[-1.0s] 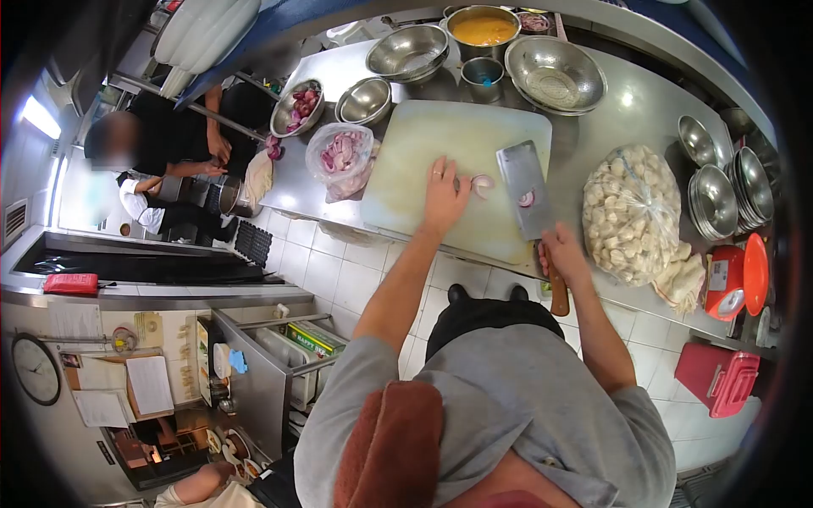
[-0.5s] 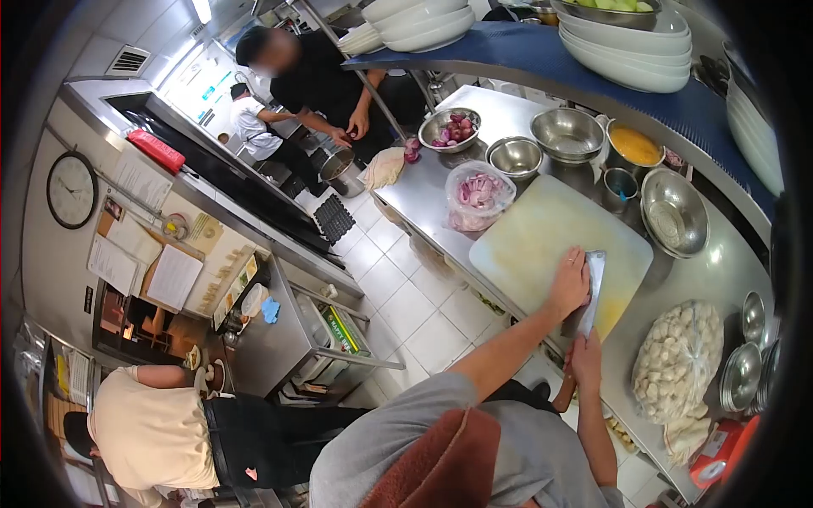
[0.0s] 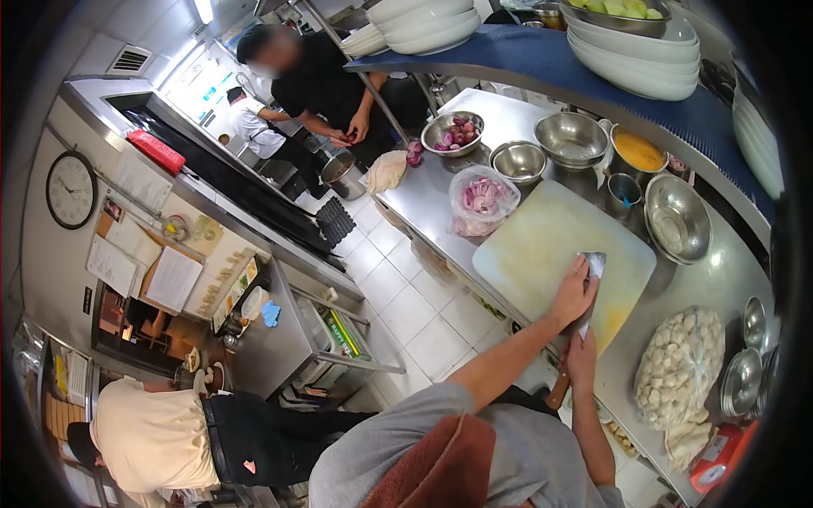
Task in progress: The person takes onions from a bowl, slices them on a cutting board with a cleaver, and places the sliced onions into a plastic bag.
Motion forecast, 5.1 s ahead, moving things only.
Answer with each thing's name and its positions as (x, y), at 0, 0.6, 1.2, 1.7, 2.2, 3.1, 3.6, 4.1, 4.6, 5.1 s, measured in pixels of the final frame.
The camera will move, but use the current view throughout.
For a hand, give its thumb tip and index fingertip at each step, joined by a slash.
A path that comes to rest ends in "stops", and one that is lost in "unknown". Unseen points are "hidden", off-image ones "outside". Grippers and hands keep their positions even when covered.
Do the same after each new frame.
cleaver with wooden handle: (588, 311) (516, 223) (579, 247) (585, 255) stops
clear plastic bag of sliced onions: (483, 202) (483, 202) (485, 202) (478, 195) (474, 187) (467, 204) (474, 211) (469, 170) (470, 182) (459, 199)
left hand: (592, 277)/(586, 262) (510, 185)/(510, 177) (470, 165)/(470, 154) (443, 175)/(439, 183) (423, 161)/(421, 160) (441, 143)/(445, 126) (485, 187)/(481, 179) (446, 149)/(462, 148) (454, 164)/(470, 164) (457, 167)/(454, 176)
right hand: (576, 331)/(572, 332) (512, 245)/(509, 247) (576, 282)/(584, 265) (500, 164)/(508, 162) (494, 135)/(493, 133) (461, 183)/(462, 165) (451, 177)/(448, 166) (473, 192)/(506, 167) (465, 186)/(495, 160) (534, 234)/(543, 222)

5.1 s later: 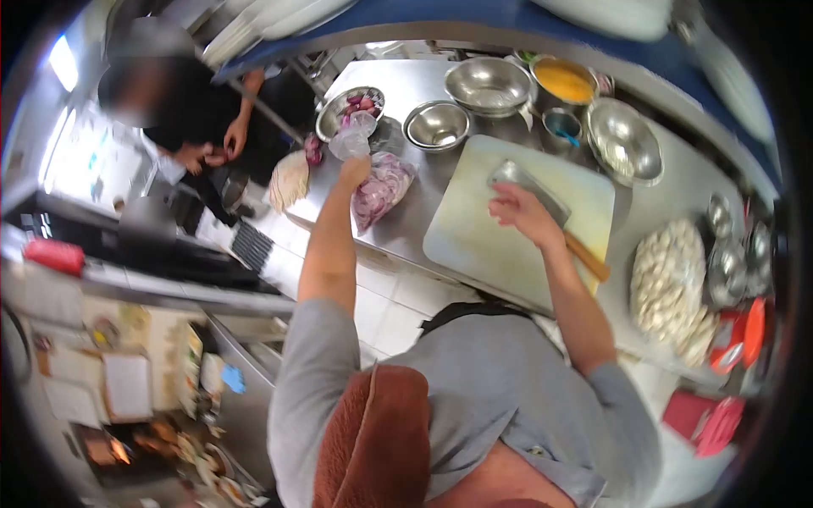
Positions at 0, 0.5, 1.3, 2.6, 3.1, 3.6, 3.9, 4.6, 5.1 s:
clear plastic bag of sliced onions: (380, 185) (370, 189) (352, 195) (400, 187) (395, 195) (409, 195) (408, 192) (409, 187) (410, 196)
left hand: (368, 152)/(367, 162) (348, 173)/(347, 173) (331, 197)/(337, 186) (374, 191)/(365, 184) (365, 202)/(360, 201) (364, 193)/(365, 179) (396, 188)/(375, 166) (403, 198)/(380, 167) (376, 204)/(377, 178)
right hand: (491, 206)/(492, 186) (561, 252)/(560, 233) (562, 251)/(558, 234) (563, 99)/(568, 99) (416, 159)/(411, 153) (458, 153)/(457, 158) (503, 125)/(498, 119) (427, 169)/(423, 163) (462, 163)/(460, 153)

